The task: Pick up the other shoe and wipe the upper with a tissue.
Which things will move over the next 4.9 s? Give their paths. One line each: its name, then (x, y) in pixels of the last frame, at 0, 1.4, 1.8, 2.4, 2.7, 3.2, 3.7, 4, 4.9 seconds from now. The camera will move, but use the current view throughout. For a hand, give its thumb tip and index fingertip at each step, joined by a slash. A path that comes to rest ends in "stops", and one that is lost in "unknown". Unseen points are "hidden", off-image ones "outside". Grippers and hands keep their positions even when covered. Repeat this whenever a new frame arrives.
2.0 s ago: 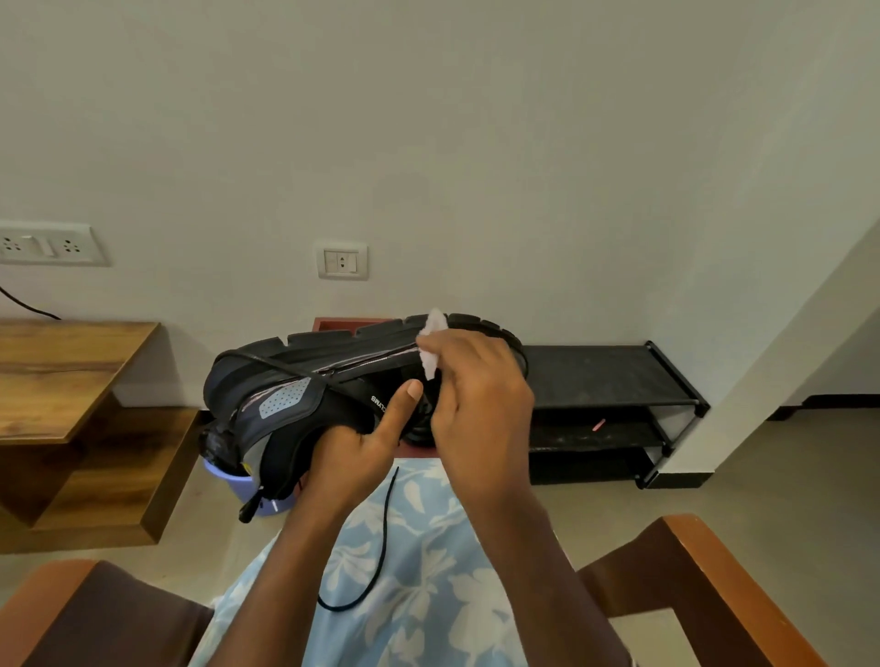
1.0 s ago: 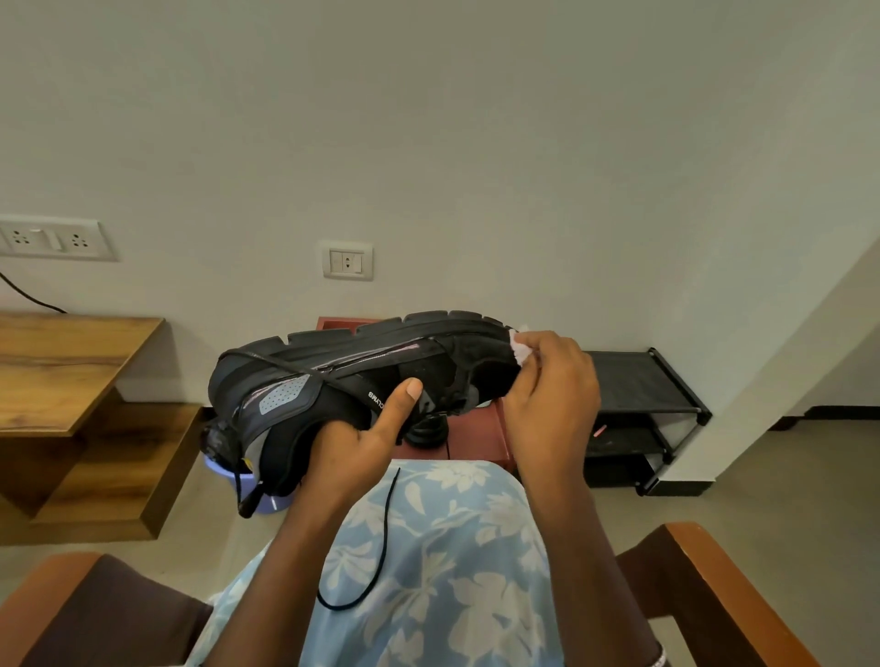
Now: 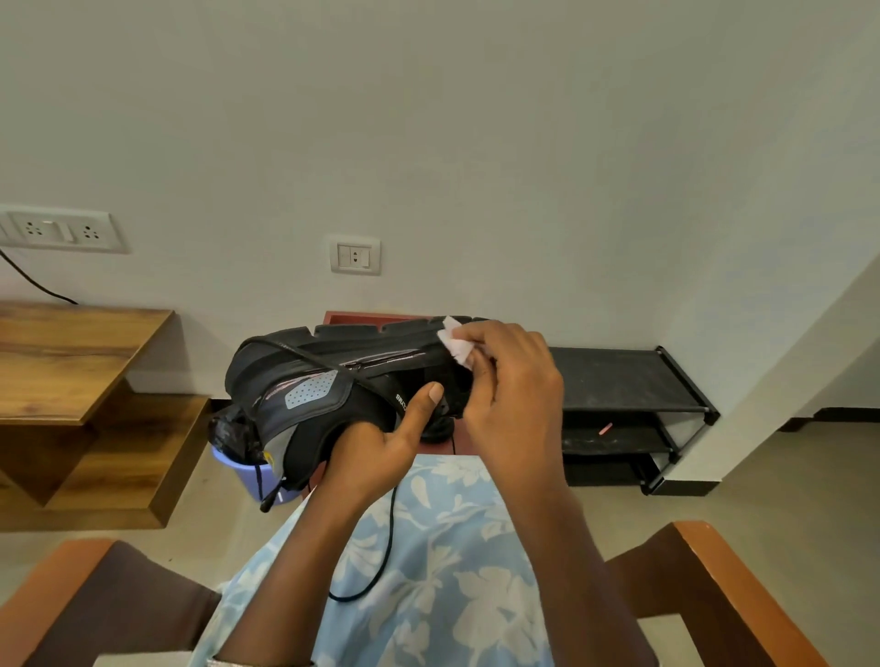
crumpled white tissue: (457, 341) (462, 338) (486, 347) (488, 350) (434, 354) (470, 351) (486, 351) (421, 359) (442, 352)
left hand: (431, 381)/(410, 368) (437, 387)/(414, 372) (432, 390)/(405, 364) (437, 398)/(408, 374) (428, 405)/(416, 410) (436, 393)/(406, 369) (429, 396)/(398, 370) (418, 409)/(421, 421) (434, 404)/(412, 391)
right hand: (477, 352)/(457, 331) (478, 350)/(460, 323) (510, 350)/(487, 335) (508, 358)/(488, 340) (448, 356)/(423, 341) (474, 372)/(470, 314) (495, 370)/(483, 323) (432, 376)/(410, 341) (472, 354)/(448, 329)

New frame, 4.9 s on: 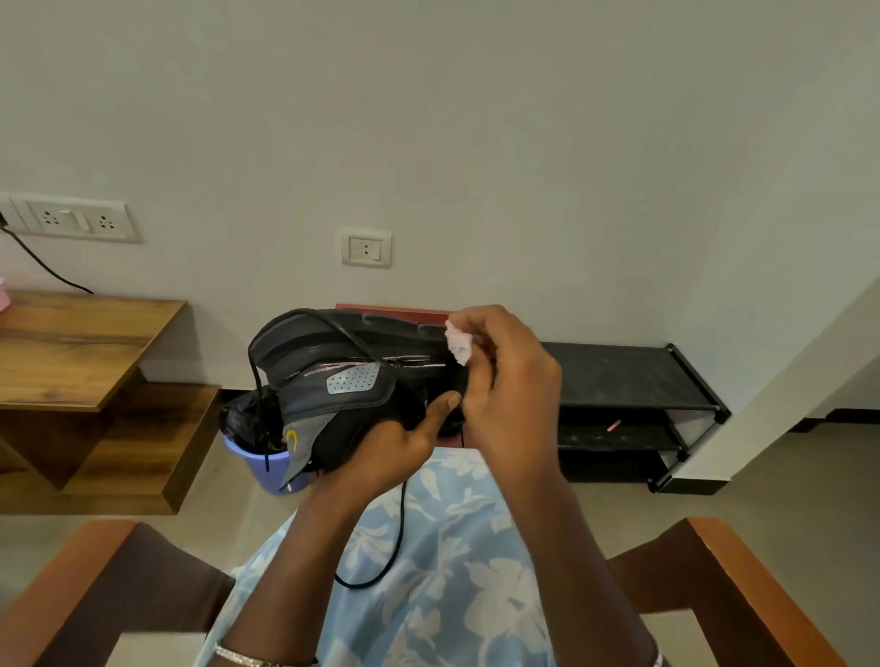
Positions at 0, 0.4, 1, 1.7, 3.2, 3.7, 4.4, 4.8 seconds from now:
crumpled white tissue: (458, 342) (453, 338) (470, 345) (485, 353) (413, 355) (418, 373) (425, 377) (445, 371)
left hand: (449, 394)/(426, 382) (460, 393)/(439, 360) (464, 393)/(438, 369) (455, 394)/(423, 371) (441, 400)/(436, 375) (436, 402)/(430, 389) (440, 400)/(434, 382) (450, 394)/(436, 380)
right hand: (488, 345)/(465, 320) (458, 333)/(466, 314) (487, 341)/(470, 332) (506, 352)/(486, 344) (445, 369)/(415, 367) (441, 380)/(414, 362) (442, 373)/(416, 361) (456, 361)/(445, 344)

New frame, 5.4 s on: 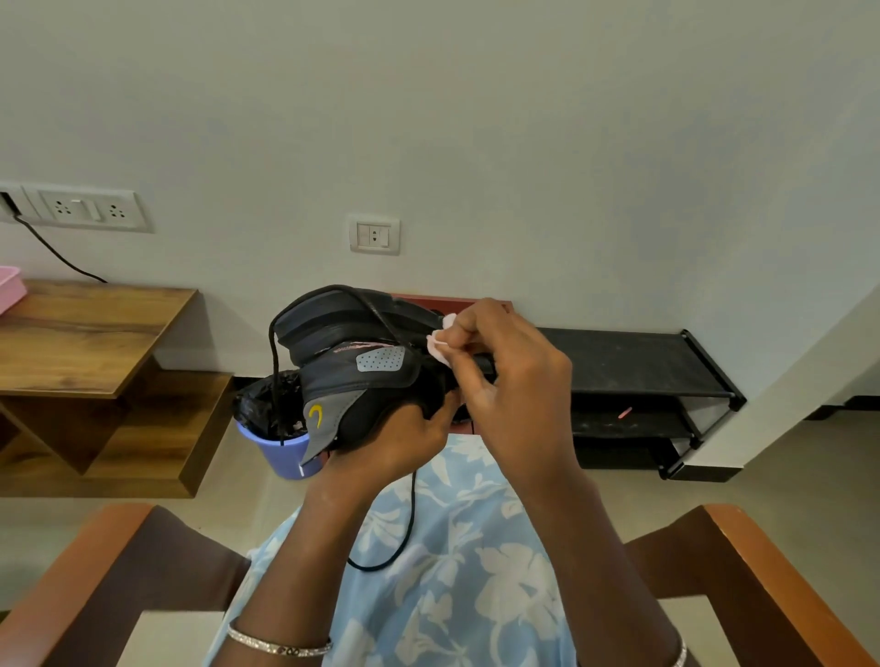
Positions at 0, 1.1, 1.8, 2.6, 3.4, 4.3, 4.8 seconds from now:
black sneaker: (395, 363) (396, 361) (393, 364) (402, 372) (407, 360) (397, 374) (411, 378)
crumpled white tissue: (440, 341) (443, 337) (430, 333) (459, 351) (426, 382) (386, 324) (421, 320)
left hand: (455, 380)/(442, 381) (461, 381)/(444, 354) (459, 386)/(444, 345) (407, 324)/(470, 340) (409, 319)/(481, 355) (464, 410)/(470, 413) (464, 430)/(464, 440)
right hand: (453, 335)/(458, 341) (452, 341)/(464, 343) (445, 341)/(446, 343) (468, 348)/(458, 333) (432, 361)/(434, 351) (391, 326)/(389, 313) (427, 309)/(423, 305)

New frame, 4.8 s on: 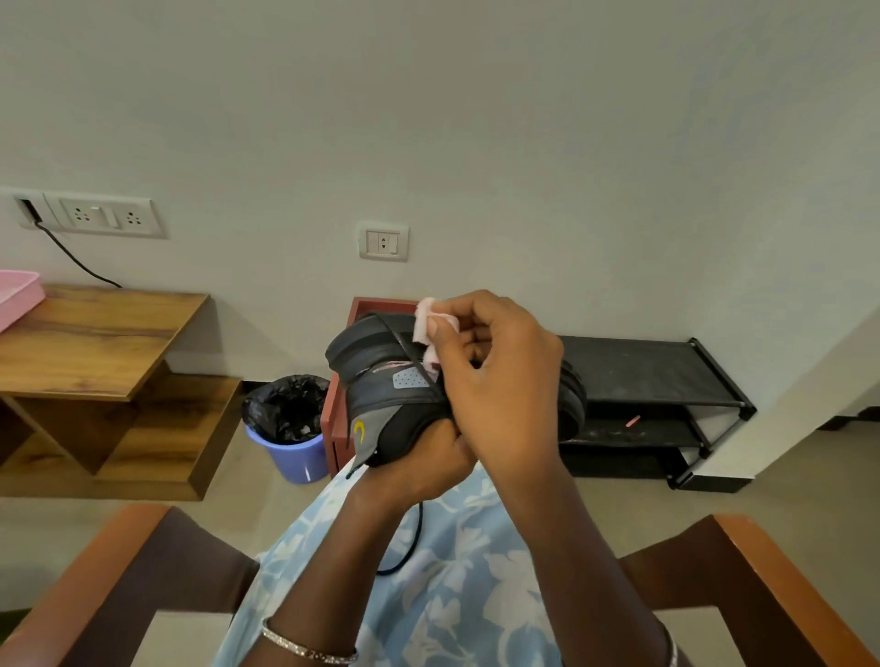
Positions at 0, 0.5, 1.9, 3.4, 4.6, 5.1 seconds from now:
crumpled white tissue: (432, 327) (448, 338) (451, 361) (439, 353) (428, 350) (446, 359)
left hand: (472, 436)/(473, 446) (462, 418)/(469, 406) (474, 397)/(475, 389) (481, 398)/(476, 393) (471, 411)/(470, 411) (485, 405)/(486, 396)
right hand: (438, 316)/(434, 312) (451, 332)/(445, 328) (462, 363)/(463, 364) (446, 359)/(448, 358) (430, 350)/(431, 352) (459, 370)/(460, 371)

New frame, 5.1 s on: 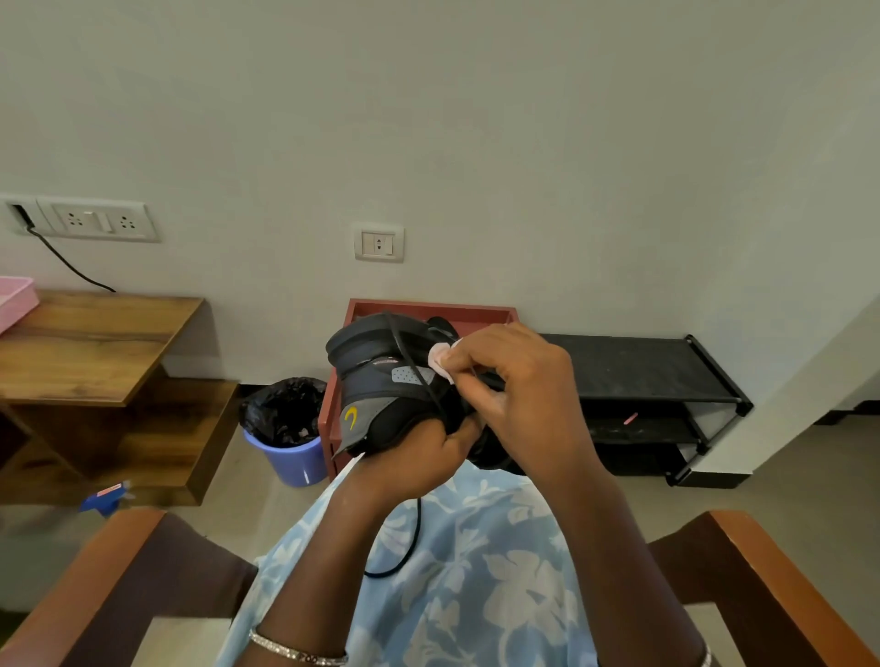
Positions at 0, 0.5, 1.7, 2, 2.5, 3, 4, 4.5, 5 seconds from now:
black sneaker: (422, 384) (414, 384) (418, 387) (408, 389) (397, 389) (408, 382) (410, 375) (425, 372) (441, 369)
crumpled white tissue: (441, 359) (418, 352) (446, 360) (419, 357) (413, 385) (476, 369) (475, 354) (471, 353) (506, 344)
left hand: (481, 404)/(483, 394) (473, 410)/(476, 415) (483, 405)/(479, 384) (469, 422)/(473, 394) (453, 422)/(448, 391) (505, 418)/(479, 402) (434, 334)/(477, 349) (438, 336)/(480, 358) (437, 331)/(476, 347)
right hand: (455, 370)/(456, 370) (433, 355)/(430, 348) (465, 366)/(443, 360) (430, 365)/(401, 357) (420, 390)/(394, 384) (488, 363)/(470, 355) (484, 347)/(479, 343) (474, 354)/(474, 351) (524, 341)/(521, 336)

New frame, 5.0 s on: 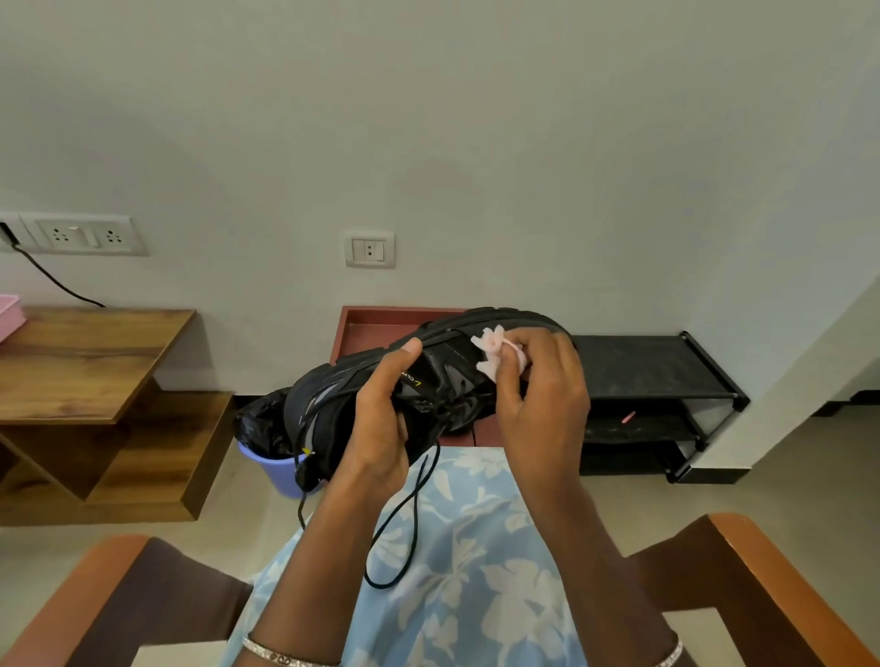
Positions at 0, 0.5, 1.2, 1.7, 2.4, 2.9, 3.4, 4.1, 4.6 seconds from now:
black sneaker: (429, 381) (457, 344) (460, 297) (474, 306) (454, 317) (449, 330) (444, 336) (435, 332) (423, 330)
crumpled white tissue: (496, 352) (503, 335) (539, 269) (474, 327) (480, 302) (471, 348) (486, 388) (486, 410) (473, 388)
left hand: (424, 342)/(465, 358) (447, 345)/(470, 334) (482, 308)/(468, 301) (473, 301)/(494, 306) (488, 345)/(499, 318) (464, 330)/(494, 337) (443, 322)/(473, 321) (433, 322)/(454, 316) (414, 316)/(440, 310)
right hand: (514, 348)/(512, 343) (516, 338)/(523, 329) (549, 257)/(545, 257) (480, 312)/(480, 304) (489, 293)/(489, 287) (478, 334)/(476, 325) (489, 373)/(484, 365) (488, 395)/(480, 389) (481, 379)/(475, 376)

